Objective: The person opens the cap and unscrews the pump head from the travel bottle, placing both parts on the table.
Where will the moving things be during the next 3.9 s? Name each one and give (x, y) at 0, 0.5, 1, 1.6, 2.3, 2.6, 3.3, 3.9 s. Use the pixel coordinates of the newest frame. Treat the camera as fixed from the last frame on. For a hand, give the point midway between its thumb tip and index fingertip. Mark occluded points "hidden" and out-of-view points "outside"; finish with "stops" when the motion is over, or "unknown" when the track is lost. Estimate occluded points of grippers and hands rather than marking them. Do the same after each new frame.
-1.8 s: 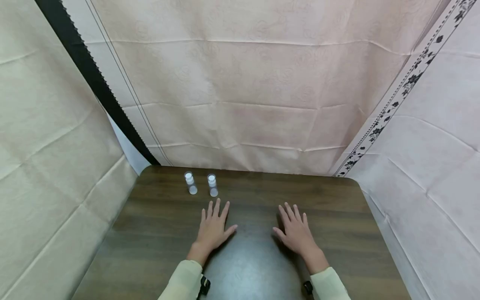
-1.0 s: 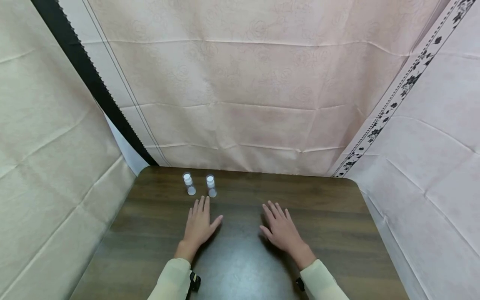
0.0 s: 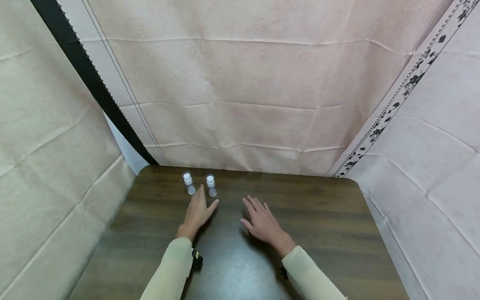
clear travel bottle: (212, 189) (212, 189) (212, 189) (211, 189) (214, 189) (217, 193) (229, 199) (242, 206)
white pump head: (211, 181) (211, 181) (211, 181) (211, 181) (216, 183) (221, 186) (236, 192) (253, 202)
transparent plastic cap: (210, 178) (210, 178) (210, 178) (210, 178) (216, 179) (222, 183) (238, 190) (256, 202)
left hand: (208, 192) (209, 188) (210, 186) (212, 187) (216, 189) (220, 191) (232, 197) (244, 205)
right hand: (241, 209) (233, 209) (228, 208) (228, 209) (237, 206) (244, 202) (257, 202) (263, 201)

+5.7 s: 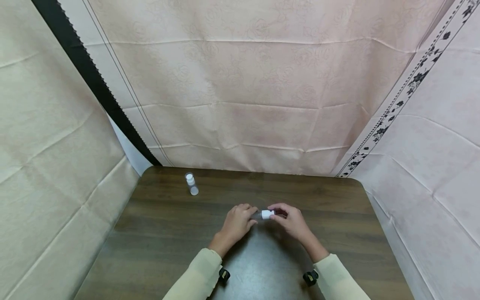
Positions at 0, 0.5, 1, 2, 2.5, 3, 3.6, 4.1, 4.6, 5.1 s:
clear travel bottle: (257, 215) (245, 215) (241, 214) (240, 217) (241, 217) (245, 216) (252, 217) (260, 218) stops
white pump head: (268, 214) (256, 214) (253, 211) (251, 213) (252, 213) (255, 213) (262, 215) (270, 217) (274, 219) (274, 218)
transparent plastic cap: (272, 213) (277, 214) (279, 206) (269, 200) stops
left hand: (256, 216) (246, 216) (242, 214) (242, 217) (242, 217) (245, 217) (251, 217) (257, 218) (260, 218) (262, 220)
right hand: (267, 212) (276, 213) (277, 205) (267, 198) (267, 196) (274, 196) (275, 208) (268, 216) (270, 217) (271, 218)

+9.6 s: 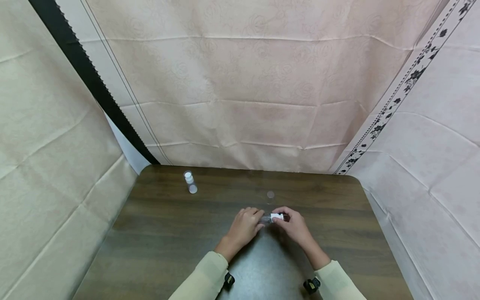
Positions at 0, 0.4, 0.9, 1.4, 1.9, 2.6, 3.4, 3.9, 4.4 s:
clear travel bottle: (265, 219) (265, 220) (264, 219) (265, 218) (264, 218) (261, 215) (258, 214) stops
white pump head: (277, 217) (277, 217) (275, 216) (277, 216) (277, 215) (285, 203) (287, 196) stops
left hand: (263, 219) (263, 219) (262, 218) (263, 218) (263, 218) (259, 217) (256, 215) stops
right hand: (271, 216) (271, 218) (274, 212) (273, 215) (272, 214) (282, 203) (286, 195) stops

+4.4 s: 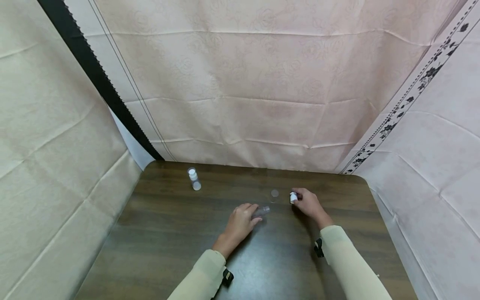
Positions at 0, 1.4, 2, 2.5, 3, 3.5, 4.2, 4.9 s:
clear travel bottle: (262, 212) (255, 190) (253, 186) stops
left hand: (258, 212) (255, 191) (254, 187) (252, 188) (245, 188) (236, 191) (216, 195) (194, 190)
right hand: (291, 194) (291, 207) (282, 220) (280, 225) (277, 225) (270, 219) (258, 217) (242, 218)

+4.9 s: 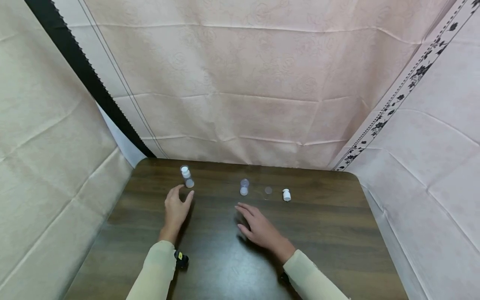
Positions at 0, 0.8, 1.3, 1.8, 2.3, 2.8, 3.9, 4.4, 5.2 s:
clear travel bottle with white pump: (187, 176) (187, 176) (187, 176) (187, 177) (191, 183) (203, 191) (243, 209) (254, 213) (259, 214)
left hand: (186, 188) (182, 178) (187, 176) (189, 180) (193, 185) (205, 194) (239, 212) (248, 214) (253, 214)
right hand: (235, 216) (223, 216) (222, 217) (228, 217) (239, 212) (252, 210) (264, 207) (263, 210) (264, 212)

